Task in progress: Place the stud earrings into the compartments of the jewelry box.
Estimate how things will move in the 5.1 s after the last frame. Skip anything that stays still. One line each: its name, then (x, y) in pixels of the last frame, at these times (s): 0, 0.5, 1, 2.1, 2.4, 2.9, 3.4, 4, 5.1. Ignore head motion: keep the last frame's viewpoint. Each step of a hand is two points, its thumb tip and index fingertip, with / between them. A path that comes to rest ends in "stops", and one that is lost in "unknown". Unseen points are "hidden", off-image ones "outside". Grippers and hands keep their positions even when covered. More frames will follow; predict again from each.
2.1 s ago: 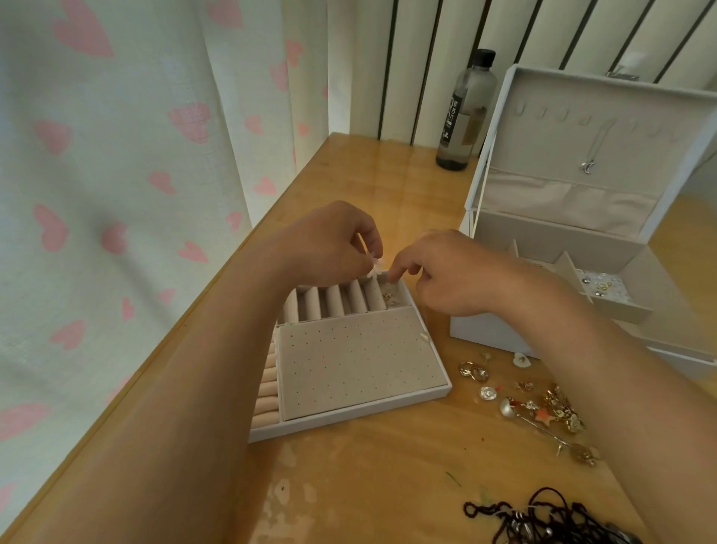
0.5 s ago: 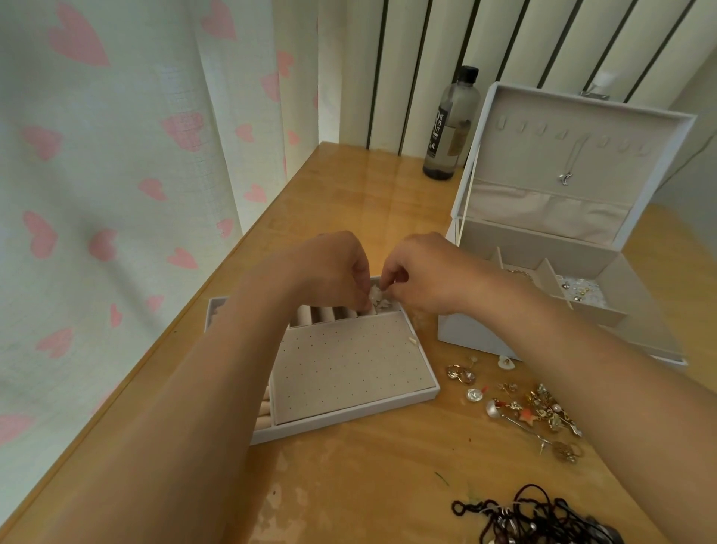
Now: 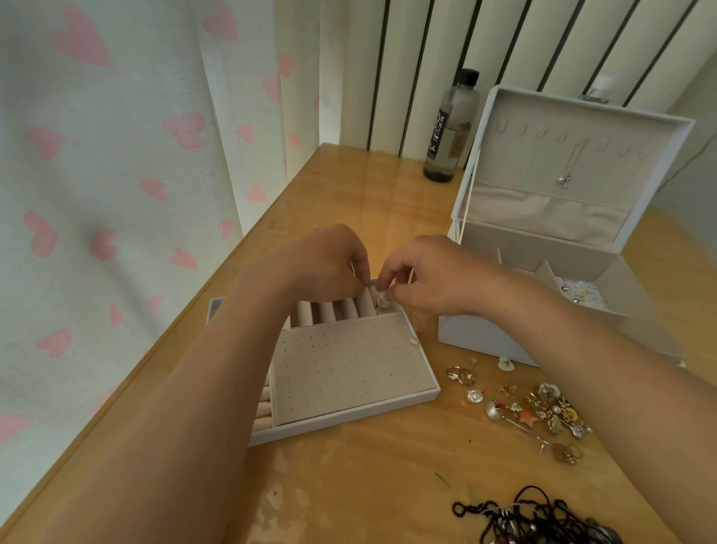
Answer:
left hand: (359, 281)/(370, 288) (364, 284)/(383, 287) (347, 294)/(379, 296) (349, 279)/(376, 286) (349, 294)/(382, 297) (348, 288)/(379, 301) (347, 297)/(386, 290) (350, 294)/(382, 302) (354, 294)/(386, 293)
right hand: (389, 288)/(372, 289) (396, 283)/(373, 282) (404, 279)/(379, 279) (406, 287)/(375, 293) (405, 288)/(374, 295) (401, 287)/(368, 295) (402, 283)/(382, 289) (404, 285)/(380, 289) (406, 291)/(375, 304)

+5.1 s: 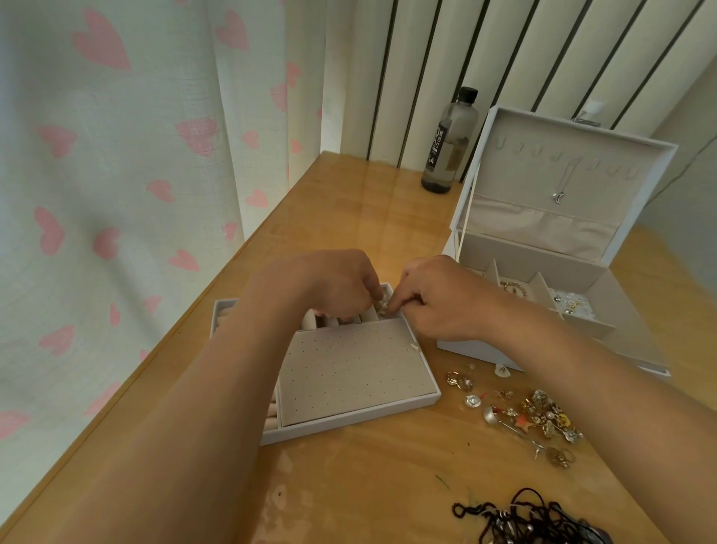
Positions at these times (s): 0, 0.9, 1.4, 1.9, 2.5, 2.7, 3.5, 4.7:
left hand: (357, 299)/(387, 299) (355, 293)/(381, 301) (355, 296)/(387, 292) (354, 297)/(386, 294) (355, 296)/(385, 298) (358, 295)/(389, 301) (364, 284)/(388, 293) (561, 443)/(556, 426)
right hand: (408, 298)/(377, 310) (403, 294)/(374, 291) (408, 296)/(376, 298) (408, 298)/(380, 305) (401, 296)/(370, 288) (401, 295)/(371, 287) (408, 292)/(381, 289) (610, 401)/(581, 389)

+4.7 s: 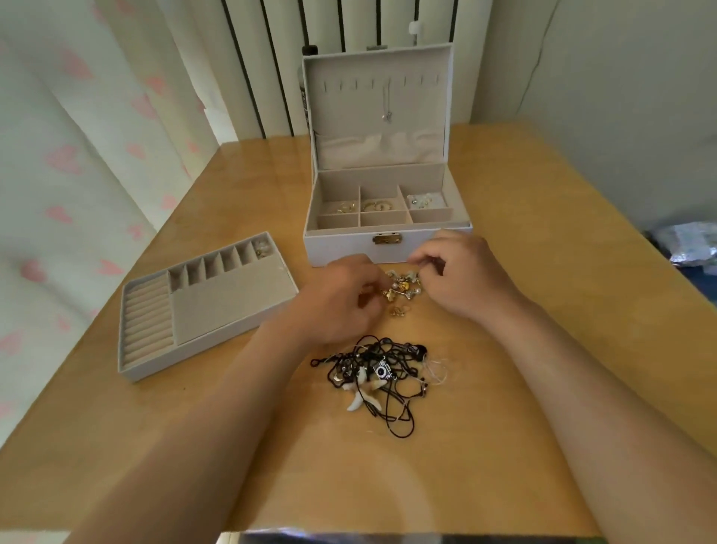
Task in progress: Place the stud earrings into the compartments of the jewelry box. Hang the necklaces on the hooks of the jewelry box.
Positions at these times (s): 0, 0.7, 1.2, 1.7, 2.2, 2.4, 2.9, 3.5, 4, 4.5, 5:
starfish pendant necklace on clear cord: (363, 393) (363, 393) (363, 393) (368, 393) (367, 390) (362, 382) (380, 335) (376, 323) (400, 298) (412, 292) (406, 269)
tangled black cord necklaces: (379, 368) (379, 368) (391, 382) (386, 369) (383, 364) (383, 364) (383, 364) (383, 364) (383, 364) (383, 358) (383, 355)
left hand: (383, 298)/(390, 290) (384, 303)/(391, 297) (414, 352)/(414, 344) (391, 304)/(396, 305) (387, 296)/(416, 308) (384, 290)/(406, 305) (375, 264)/(386, 263) (370, 252)/(372, 248) (365, 280)/(362, 251) (407, 309)/(400, 287) (391, 287)/(383, 286)
right hand: (426, 260)/(408, 259) (438, 269)/(420, 271) (429, 375)/(437, 358) (465, 296)/(457, 297) (480, 213)/(482, 215) (517, 189)/(516, 189) (486, 220)/(476, 203) (357, 294)/(364, 296) (399, 253)/(389, 265) (407, 250)/(396, 260) (414, 242)/(414, 243)

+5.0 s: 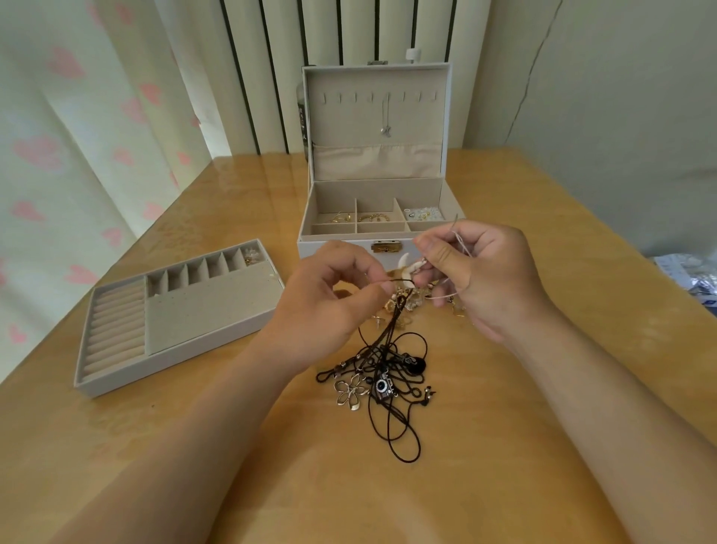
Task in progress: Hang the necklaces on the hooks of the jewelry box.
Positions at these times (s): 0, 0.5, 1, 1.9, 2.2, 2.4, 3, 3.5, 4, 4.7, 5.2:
starfish pendant necklace on clear cord: (408, 273) (431, 253) (459, 255) (499, 243) (513, 235) (506, 239) (464, 284) (445, 298) (478, 267) (426, 292) (361, 295)
left hand: (394, 288)/(385, 288) (369, 281)/(378, 303) (408, 298)/(408, 305) (326, 243)/(336, 255) (296, 245)/(295, 252) (331, 253)/(331, 271) (375, 279)/(382, 295) (341, 237)/(344, 233) (376, 260)/(373, 241) (439, 303)/(447, 272) (377, 269)/(389, 277)
right hand: (417, 242)/(417, 243) (450, 220)/(444, 222) (452, 214)/(440, 214) (478, 201)/(467, 202) (496, 192)/(484, 194) (488, 197)/(475, 199) (439, 241)/(427, 244) (419, 244)/(404, 265) (452, 222)/(438, 238) (458, 208)/(450, 221) (524, 209)/(517, 195)

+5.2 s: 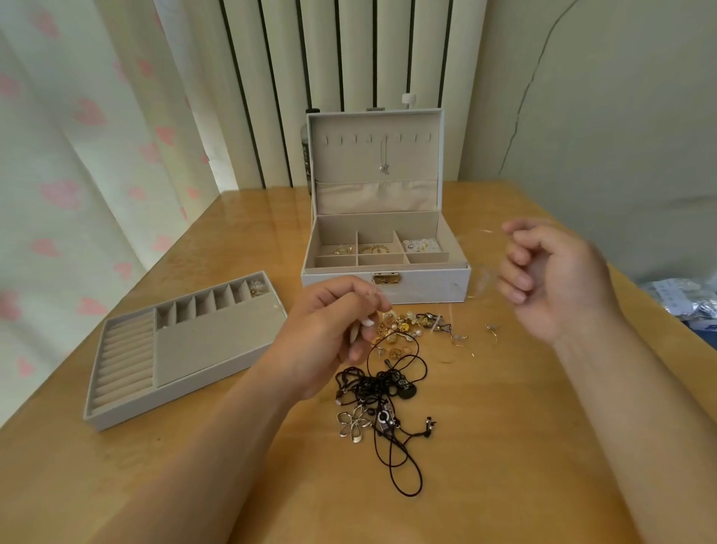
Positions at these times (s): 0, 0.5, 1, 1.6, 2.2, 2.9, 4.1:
starfish pendant necklace on clear cord: (361, 329) (351, 317) (393, 316) (398, 350) (404, 355) (406, 324) (400, 347)
left hand: (376, 303)/(388, 311) (365, 288)/(375, 302) (383, 301)/(402, 312) (401, 314)/(403, 321) (402, 326)/(402, 313) (406, 319)/(415, 286) (395, 301)/(398, 293)
right hand: (513, 245)/(505, 233) (536, 265)/(517, 264) (399, 307)/(389, 300) (405, 300)/(398, 308) (409, 298)/(405, 297) (414, 311)/(408, 301) (408, 312)/(408, 314)

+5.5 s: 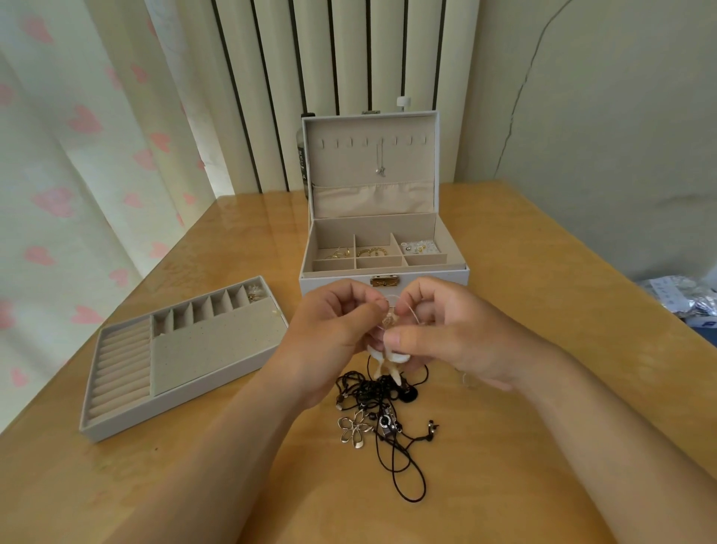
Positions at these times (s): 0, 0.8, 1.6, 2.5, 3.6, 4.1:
starfish pendant necklace on clear cord: (388, 357) (381, 339) (392, 352) (449, 274) (431, 171) (427, 163)
left hand: (382, 309)/(385, 309) (360, 287)/(363, 287) (351, 277)/(354, 267) (446, 143)/(450, 132) (415, 104)/(420, 108) (413, 122)/(412, 118)
right hand: (380, 346)/(394, 318) (360, 340)/(379, 349) (377, 358)/(399, 359) (450, 188)/(454, 186) (450, 109)/(446, 115) (447, 124)/(445, 129)

